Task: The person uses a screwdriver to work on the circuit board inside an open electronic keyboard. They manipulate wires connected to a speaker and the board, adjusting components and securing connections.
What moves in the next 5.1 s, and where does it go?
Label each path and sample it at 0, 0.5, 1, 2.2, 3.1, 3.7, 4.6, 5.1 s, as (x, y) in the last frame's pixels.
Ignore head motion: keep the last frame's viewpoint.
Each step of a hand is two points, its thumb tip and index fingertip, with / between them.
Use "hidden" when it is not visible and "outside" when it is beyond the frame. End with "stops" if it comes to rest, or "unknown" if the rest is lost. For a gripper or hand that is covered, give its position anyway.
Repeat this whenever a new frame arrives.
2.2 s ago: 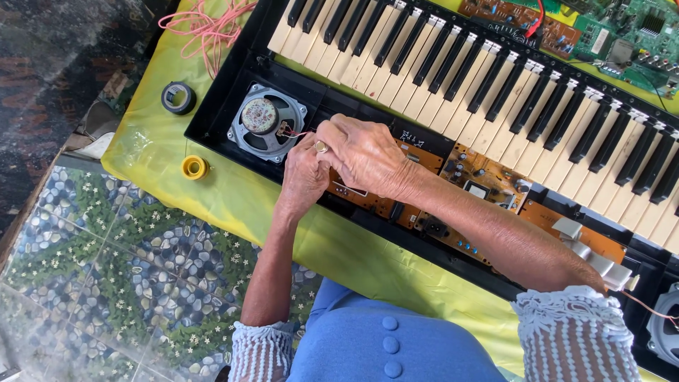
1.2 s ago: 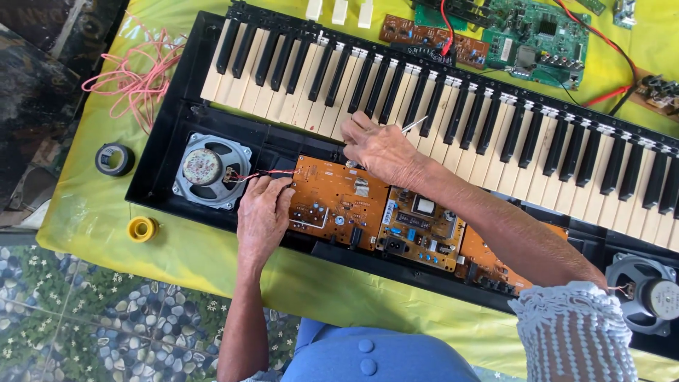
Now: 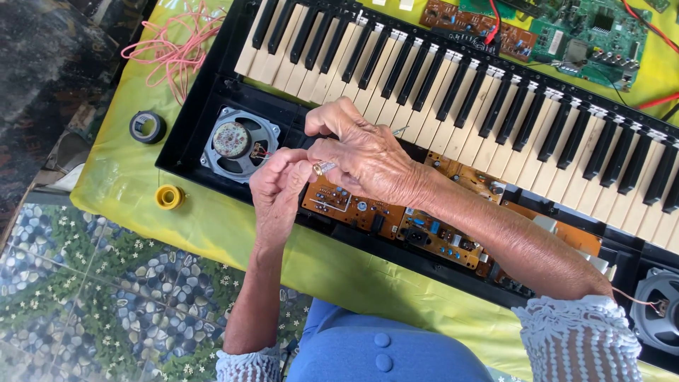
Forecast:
small screwdriver with clear handle and brass cap: (345, 159) (327, 173) (322, 180) (325, 171) stops
left hand: (309, 161)/(315, 158) (289, 175)/(295, 176) (267, 199)/(273, 195) (271, 203)/(275, 199) (306, 231)/(299, 216) (306, 225)/(299, 217) (300, 223)/(299, 216) (301, 225)/(303, 212)
right hand: (324, 163)/(335, 167) (286, 185)/(298, 186) (295, 205)/(299, 203) (294, 194)/(294, 191) (305, 200)/(297, 185) stops

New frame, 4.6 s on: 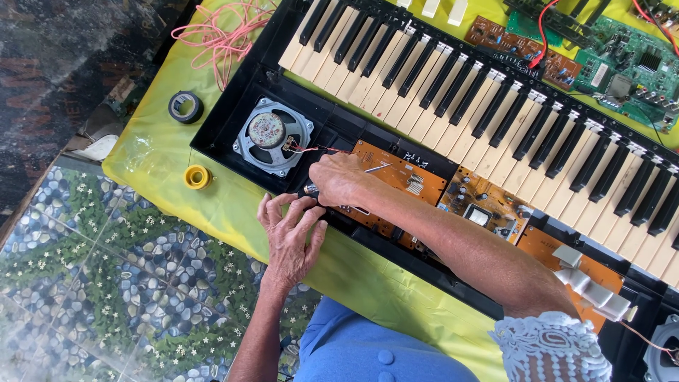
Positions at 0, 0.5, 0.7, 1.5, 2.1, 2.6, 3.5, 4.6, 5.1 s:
left hand: (324, 222)/(323, 214) (326, 223)/(328, 211) (325, 223)/(327, 212) (325, 221)/(331, 207) (326, 217)/(328, 209) (318, 207)/(321, 206) (321, 214)/(324, 212) (319, 215)/(312, 203) (319, 216)/(322, 210)

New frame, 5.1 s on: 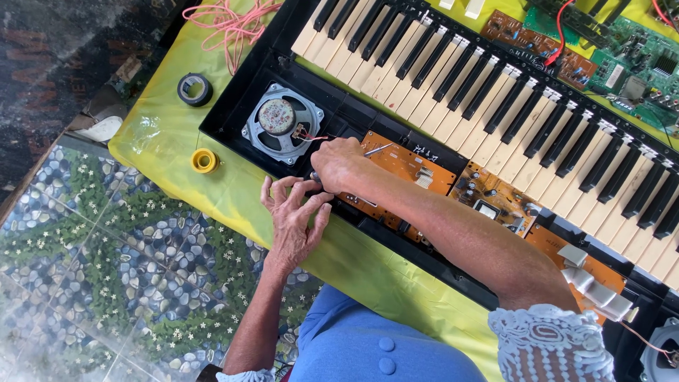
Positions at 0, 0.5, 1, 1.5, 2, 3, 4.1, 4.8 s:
small screwdriver with clear handle and brass cap: (354, 159) (357, 158) (357, 158) (358, 158) (336, 168) (360, 190) (360, 190) (353, 188)
right hand: (332, 183)/(327, 172) (336, 189)/(331, 173) (336, 190)/(330, 174) (329, 190)/(329, 176) (326, 175)/(331, 177) (343, 195)/(345, 189) (344, 192)/(345, 187) (341, 193)/(342, 180)

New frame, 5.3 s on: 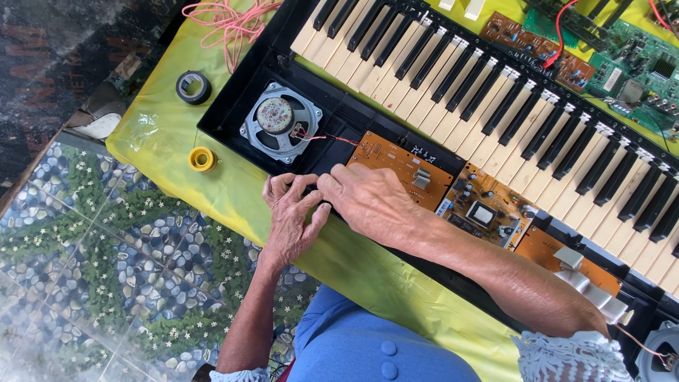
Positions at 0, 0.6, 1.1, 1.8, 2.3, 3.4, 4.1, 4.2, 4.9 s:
small screwdriver with clear handle and brass cap: (337, 188) (324, 177) (332, 180) (327, 180) (323, 169) (349, 170) (338, 172) (343, 173) (406, 198)
left hand: (330, 206)/(326, 201) (330, 206)/(326, 202) (329, 204)/(324, 204) (328, 205)/(322, 203) (327, 205)/(322, 205) (329, 206)/(331, 193) (328, 204)/(328, 194) (328, 204)/(327, 194) (323, 193)/(327, 190)
right hand: (331, 196)/(331, 191) (314, 186)/(317, 183) (318, 194)/(323, 191) (318, 198)/(322, 197) (305, 190)/(314, 180) (326, 179)/(336, 176) (314, 189)/(331, 182) (315, 182)/(330, 180) (348, 204)/(358, 190)

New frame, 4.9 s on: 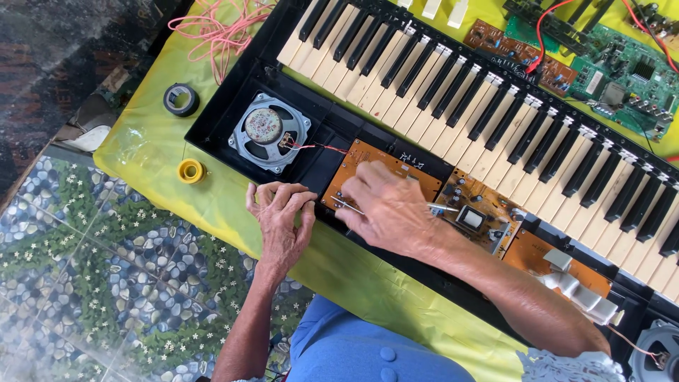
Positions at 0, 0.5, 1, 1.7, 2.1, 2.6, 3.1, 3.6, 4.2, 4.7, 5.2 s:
small screwdriver with clear handle and brass cap: (395, 207) (399, 205) (397, 205) (398, 204) (397, 205) (397, 210) (395, 211) (413, 172) (396, 158) (358, 142) (374, 146)
right hand: (337, 214)/(347, 200) (345, 207)/(356, 210) (343, 206)/(356, 209) (344, 204)/(357, 208) (343, 206)/(356, 209) (346, 205)/(357, 210) (345, 205)/(355, 207) (355, 162)/(357, 163) (343, 164)/(349, 167) (350, 151)/(338, 145) (362, 156)/(360, 149)

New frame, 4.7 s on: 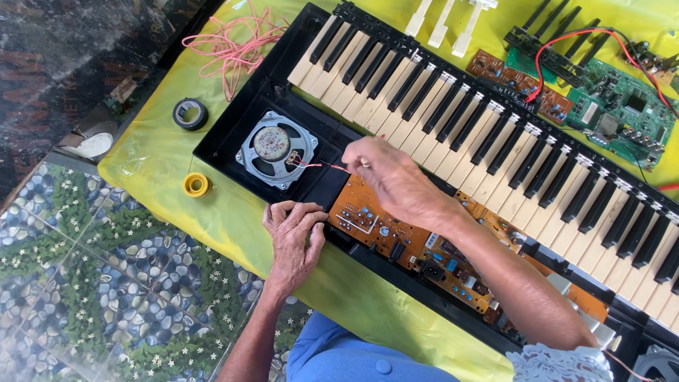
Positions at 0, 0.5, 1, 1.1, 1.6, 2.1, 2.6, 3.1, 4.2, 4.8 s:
small screwdriver with clear handle and brass cap: (365, 163) (381, 168) (372, 176) (371, 175) (368, 180) (367, 172) hidden hidden (344, 233) (357, 232)
right hand: (356, 171)/(345, 165) (368, 177)/(367, 170) (363, 181)/(363, 170) (362, 181)/(363, 169) (363, 184)/(365, 175) (359, 185)/(363, 185) (337, 192)/(355, 189) (340, 167)/(358, 168) (355, 232)/(368, 238) (361, 229)/(372, 236)

